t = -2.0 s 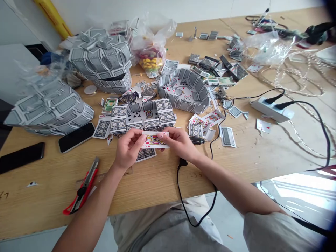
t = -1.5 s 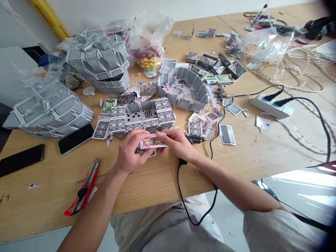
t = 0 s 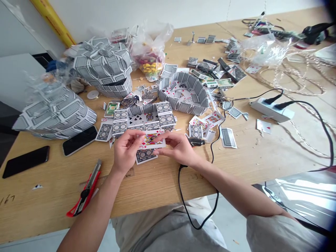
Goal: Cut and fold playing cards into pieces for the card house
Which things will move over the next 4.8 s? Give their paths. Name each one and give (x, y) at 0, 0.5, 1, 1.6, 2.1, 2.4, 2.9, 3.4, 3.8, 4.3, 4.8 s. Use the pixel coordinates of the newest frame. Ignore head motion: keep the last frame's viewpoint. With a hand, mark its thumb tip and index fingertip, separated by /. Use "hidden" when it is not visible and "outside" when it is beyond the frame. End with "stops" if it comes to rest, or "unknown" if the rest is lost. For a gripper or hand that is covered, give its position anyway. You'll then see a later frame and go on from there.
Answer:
left hand: (145, 136)/(144, 135) (154, 146)/(149, 140) (153, 143)/(149, 144) (154, 141)/(144, 143) (155, 139)/(149, 136) (155, 139)/(154, 140) (155, 139)/(153, 141) (154, 138)/(153, 141) (155, 138)/(154, 138) (154, 138)/(152, 142) (153, 143)/(153, 142)
right hand: (153, 156)/(154, 143) (156, 148)/(156, 138) (156, 143)/(157, 143) (157, 142)/(161, 140) (157, 141)/(156, 135) (158, 141)/(157, 135) (156, 140)/(157, 139) (156, 140)/(156, 141) (157, 140)/(156, 140) (155, 140)/(156, 148) (158, 136)/(159, 148)

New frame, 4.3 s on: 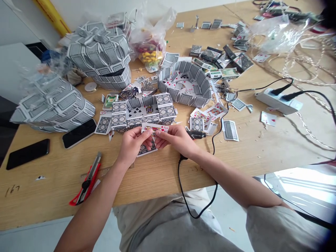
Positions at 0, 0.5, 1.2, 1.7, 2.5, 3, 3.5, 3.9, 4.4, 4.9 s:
red face playing card: (155, 129) (154, 131) (159, 180) (158, 197) (156, 198) (156, 196) (158, 198) (157, 196) (155, 198) (140, 185)
left hand: (153, 130)/(151, 135) (152, 136)/(152, 134) (152, 181)/(154, 180) (150, 194)/(152, 198) (147, 194)/(149, 196) (148, 193)/(149, 191) (149, 195)/(150, 194) (149, 195)/(148, 187) (145, 197)/(143, 191) (126, 188)/(136, 185)
right hand: (154, 132)/(155, 140) (157, 128)/(159, 141) (163, 185)/(162, 183) (164, 200)/(161, 202) (158, 201)/(158, 194) (162, 196)/(162, 194) (164, 196)/(162, 196) (166, 195)/(165, 195) (163, 195)/(161, 196) (158, 193)/(146, 199)

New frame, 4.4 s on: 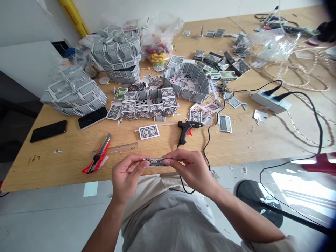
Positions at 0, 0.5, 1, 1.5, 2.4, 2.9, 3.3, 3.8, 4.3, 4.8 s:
red face playing card: (156, 162) (143, 158) (139, 165) (141, 166) (138, 167) (138, 167) (137, 166) (138, 166) (136, 161) (136, 161)
left hand: (148, 160)/(147, 159) (132, 161)/(140, 159) (125, 170)/(133, 165) (144, 186)/(144, 171) (139, 181)/(137, 164) (136, 179)/(135, 164) (133, 179)/(135, 164) (138, 175)/(135, 165) (129, 164)/(133, 160) (132, 163)/(133, 159)
right hand: (163, 160)/(162, 162) (159, 166)/(148, 169) (149, 168)/(139, 169) (148, 168)/(139, 170) (145, 172)/(136, 168) (141, 169)/(134, 166) (138, 170)/(137, 167) (139, 169)/(134, 167) (135, 162)/(132, 162) (135, 161)/(131, 160)

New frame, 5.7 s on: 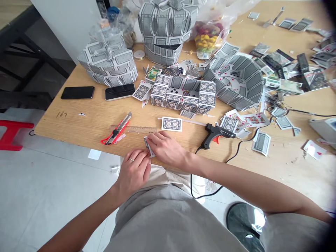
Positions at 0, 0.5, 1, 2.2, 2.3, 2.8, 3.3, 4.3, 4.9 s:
red face playing card: (150, 147) (149, 146) (160, 152) (161, 151) (161, 151) (161, 152) (161, 153) (161, 152) (165, 152)
red utility knife: (117, 130) (117, 130) (115, 130) (122, 125) stops
left hand: (148, 160)/(153, 157) (143, 156)/(148, 154) (144, 130)/(145, 128) (150, 130)/(154, 117) (149, 146)/(156, 135) (150, 155)/(157, 144) (150, 160)/(157, 146) (146, 175)/(153, 159) (147, 167)/(153, 153)
right hand: (150, 147)/(148, 144) (148, 150)/(148, 144) (161, 155)/(158, 146) (162, 155)/(158, 147) (162, 155)/(158, 148) (162, 154)/(159, 144) (163, 153)/(159, 145) (160, 152)/(160, 147) (163, 158)/(161, 158)

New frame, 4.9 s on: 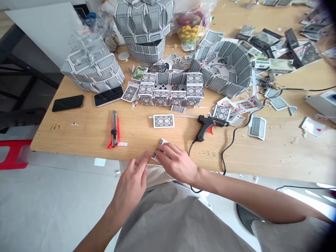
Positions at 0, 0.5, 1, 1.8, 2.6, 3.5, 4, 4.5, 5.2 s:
red face playing card: (159, 150) (161, 150) (162, 148) (163, 148) (163, 148) (159, 153) (157, 149) (153, 148) (149, 150)
red utility knife: (114, 130) (114, 130) (114, 130) (114, 130) (114, 130) (113, 128) (113, 126) (105, 138) (134, 188)
clear plastic ruler: hidden hidden hidden hidden hidden (130, 115) (131, 122) stops
left hand: (143, 167)/(148, 153) (144, 168)/(151, 153) (146, 162)/(156, 148) (148, 155)/(159, 143) (148, 154)/(160, 141) (132, 117)/(126, 106) (121, 120)/(111, 114) (108, 135)/(110, 136) (136, 171)/(138, 180)
right hand: (158, 156)/(157, 156) (163, 165)/(154, 157) (167, 167)/(155, 157) (166, 168)/(155, 158) (166, 167)/(156, 157) (158, 168)/(154, 152) (161, 157)/(152, 150) (164, 154)/(147, 153) (156, 156)/(140, 159)

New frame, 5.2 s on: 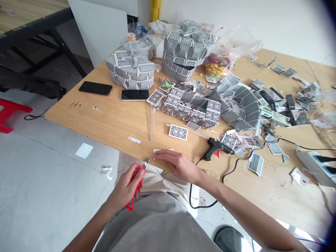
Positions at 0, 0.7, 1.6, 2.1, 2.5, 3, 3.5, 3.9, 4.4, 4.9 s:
red face playing card: (162, 153) (157, 155) (149, 157) (149, 156) (147, 156) (147, 155) (146, 155) (146, 156) (146, 155) (140, 153)
red utility knife: (137, 185) (136, 186) (124, 182) (128, 185) (130, 184) (128, 182) (128, 183) (130, 184) (133, 186) (125, 182)
left hand: (145, 169)/(142, 178) (147, 168)/(142, 179) (139, 165)/(132, 177) (140, 166)/(133, 179) (141, 165)/(134, 178) (139, 163)/(135, 175) (141, 165)/(135, 177) (141, 165)/(136, 177) (143, 166)/(138, 179) (136, 162)/(132, 174)
right hand: (166, 161)/(152, 159) (165, 163)/(152, 163) (154, 170)/(144, 160) (154, 170)/(145, 161) (152, 171)/(143, 160) (156, 170)/(145, 158) (156, 170)/(144, 157) (156, 170)/(144, 158) (156, 171)/(144, 158) (150, 168)/(140, 160)

